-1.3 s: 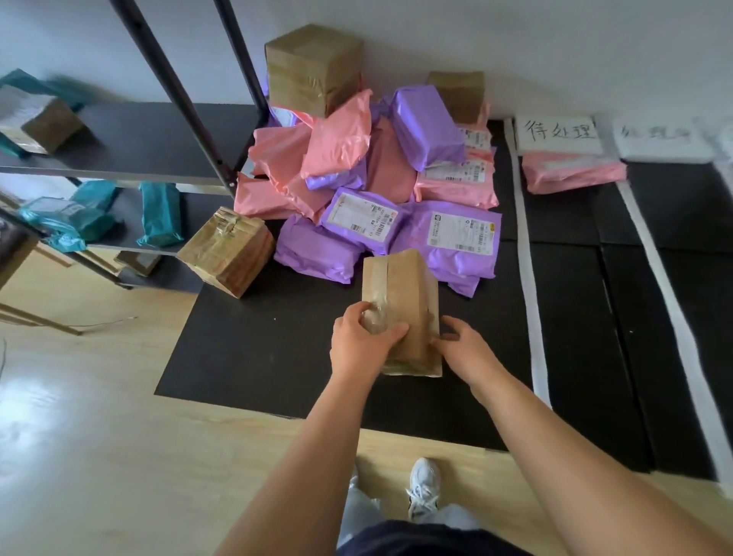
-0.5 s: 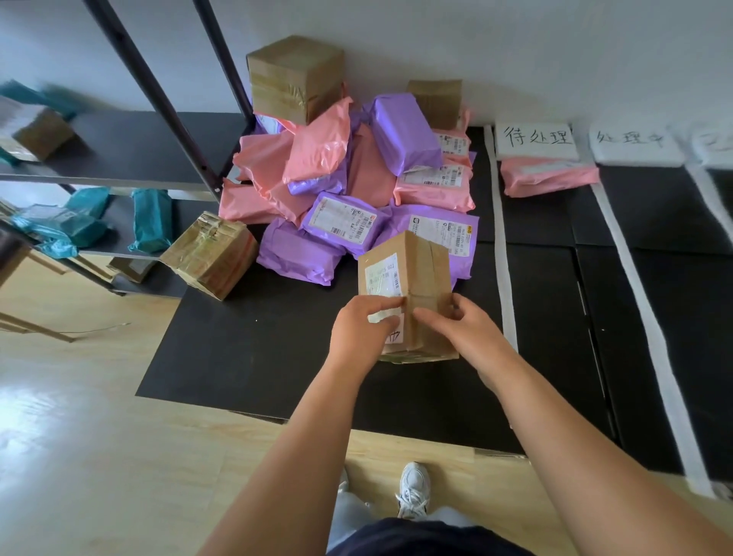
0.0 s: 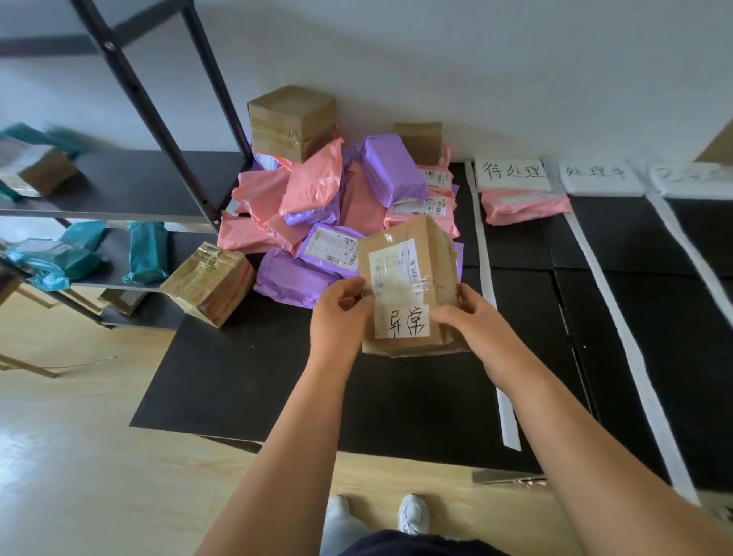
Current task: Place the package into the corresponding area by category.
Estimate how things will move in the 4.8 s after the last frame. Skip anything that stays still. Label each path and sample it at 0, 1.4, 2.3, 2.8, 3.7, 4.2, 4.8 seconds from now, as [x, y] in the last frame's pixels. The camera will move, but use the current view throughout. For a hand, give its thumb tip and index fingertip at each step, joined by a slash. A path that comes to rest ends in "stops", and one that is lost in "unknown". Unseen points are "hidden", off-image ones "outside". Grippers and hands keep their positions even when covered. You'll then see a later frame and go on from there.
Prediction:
long brown cardboard box with label: [408, 287] [395, 171] [412, 214] [474, 333] outside outside outside
left hand: [370, 294]/[364, 276] [266, 167]/[289, 155] [299, 199]/[318, 201] [384, 306]/[407, 273] outside outside outside
right hand: [423, 309]/[433, 286] [371, 198]/[389, 158] [385, 210]/[401, 199] [472, 338]/[510, 311] outside outside outside

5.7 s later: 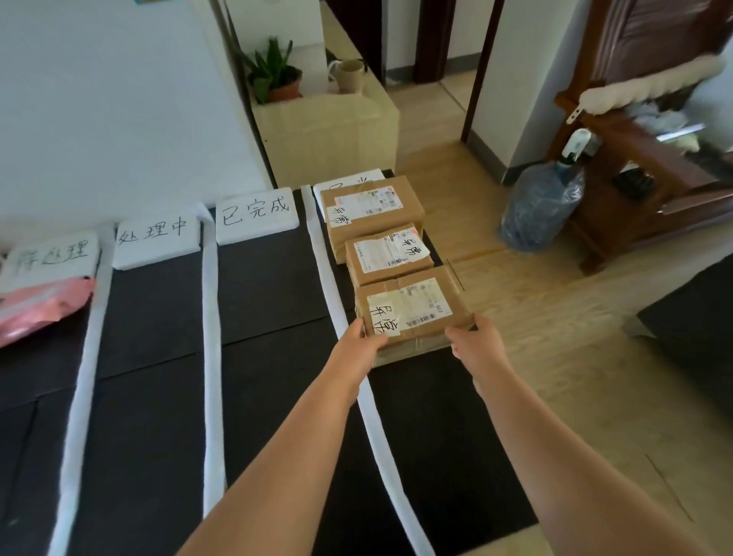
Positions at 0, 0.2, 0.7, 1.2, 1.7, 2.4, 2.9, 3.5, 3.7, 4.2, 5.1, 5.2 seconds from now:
long brown cardboard box with label: [413, 313] [412, 314] [376, 333] stops
left hand: [387, 335]/[379, 319] [375, 336]/[345, 316] [164, 424]/[142, 389] outside outside outside outside outside outside outside outside outside
right hand: [449, 331]/[461, 315] [455, 324]/[484, 305] [247, 359]/[259, 323] outside outside outside outside outside outside outside outside outside

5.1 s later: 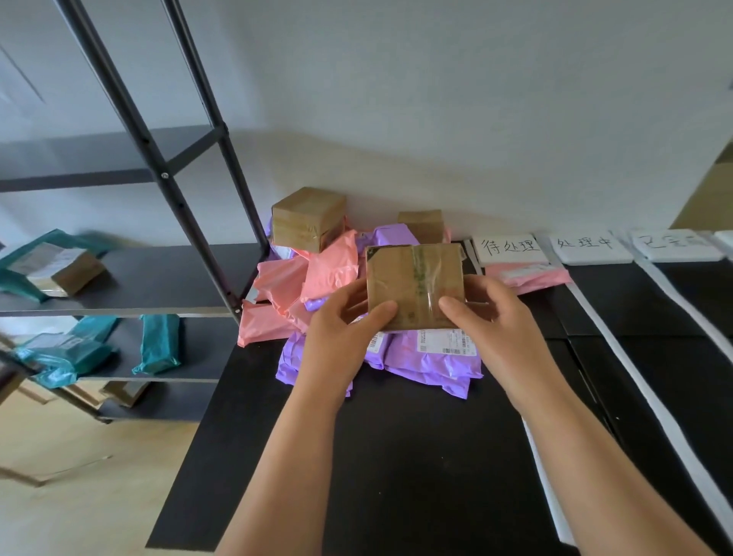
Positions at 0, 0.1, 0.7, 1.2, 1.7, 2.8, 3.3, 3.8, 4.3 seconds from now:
small taped brown cardboard box: [415, 287] [414, 284] [430, 314] [435, 318] [416, 275] [414, 274] [424, 263] [478, 300] [686, 406]
left hand: [392, 305]/[374, 282] [391, 302]/[374, 281] [408, 301]/[393, 272] [411, 300]/[382, 260] [375, 286]/[362, 288] [374, 278]/[364, 271] [379, 294]/[359, 271] [419, 318]/[409, 292] [667, 400]/[645, 379]
right hand: [440, 301]/[450, 279] [435, 312]/[447, 278] [465, 288]/[458, 292] [472, 296]/[458, 285] [473, 297]/[483, 268] [463, 319]/[479, 257] [467, 328]/[484, 252] [500, 372]/[535, 300] outside

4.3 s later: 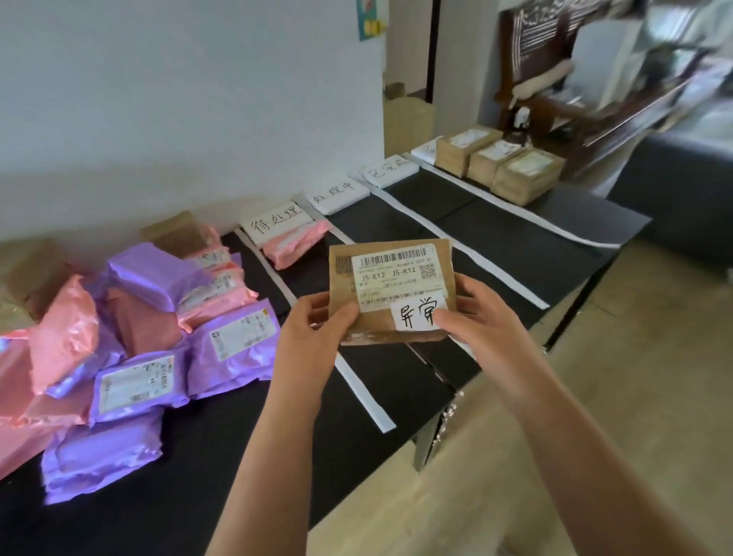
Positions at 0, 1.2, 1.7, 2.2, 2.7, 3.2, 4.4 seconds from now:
small taped brown cardboard box: [392, 291] [597, 206] [562, 205] [548, 205] [547, 202] [547, 202] hidden
left hand: [351, 301]/[336, 293] [602, 187]/[586, 186] [586, 182]/[564, 189] [581, 184]/[564, 186] [560, 179]/[529, 179] [500, 276]/[466, 281] [234, 402]/[213, 397]
right hand: [430, 314]/[440, 276] [658, 189]/[660, 183] [605, 181]/[605, 177] [590, 183]/[584, 178] [583, 151]/[576, 138] [517, 233]/[502, 222] [261, 351]/[253, 341]

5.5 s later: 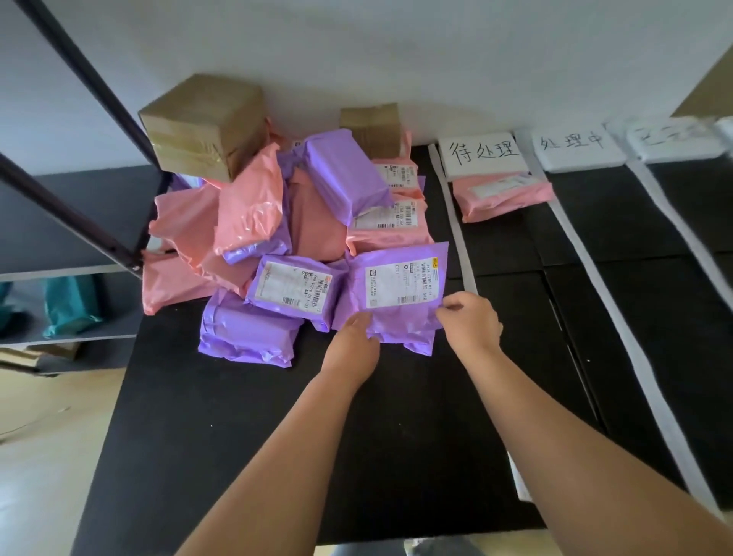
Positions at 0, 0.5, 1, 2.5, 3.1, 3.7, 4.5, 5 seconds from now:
purple mailer bag with red handwriting: [395, 289] [440, 301] [458, 238] [524, 232] [521, 233] [473, 248] [490, 242] [509, 262]
left hand: [370, 333]/[369, 309] [389, 289]/[370, 267] [394, 229]/[392, 264] [424, 220]/[421, 275] [422, 207]/[424, 244] [361, 217]/[383, 280] [379, 232]/[401, 240] [413, 224]/[408, 237]
right hand: [438, 307]/[438, 305] [508, 253]/[501, 254] [639, 202]/[675, 166] [691, 191]/[649, 239] [706, 187]/[645, 248] [615, 234]/[600, 266] [637, 214]/[626, 242] [637, 226]/[624, 259]

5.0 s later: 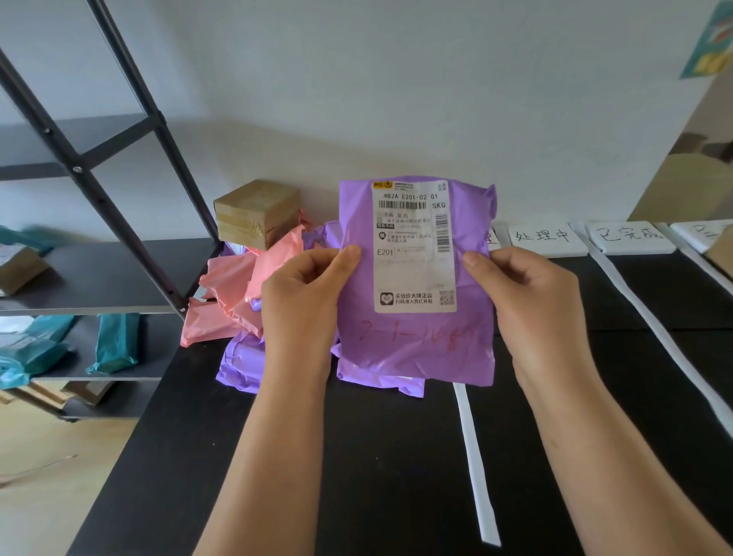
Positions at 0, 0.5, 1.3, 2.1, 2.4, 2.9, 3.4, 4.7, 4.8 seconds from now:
purple mailer bag with red handwriting: [416, 280] [413, 292] [431, 291] [463, 345] [547, 400] outside outside outside outside
left hand: [351, 247]/[351, 257] [342, 245]/[346, 269] [365, 270]/[363, 282] [405, 345]/[419, 337] [483, 362]/[499, 354] [718, 413]/[678, 387] outside [701, 312]/[681, 305] [687, 301]/[675, 296]
right hand: [466, 254]/[464, 272] [470, 245]/[467, 277] [495, 248]/[490, 282] [531, 337]/[546, 307] [629, 399]/[628, 390] outside outside outside outside

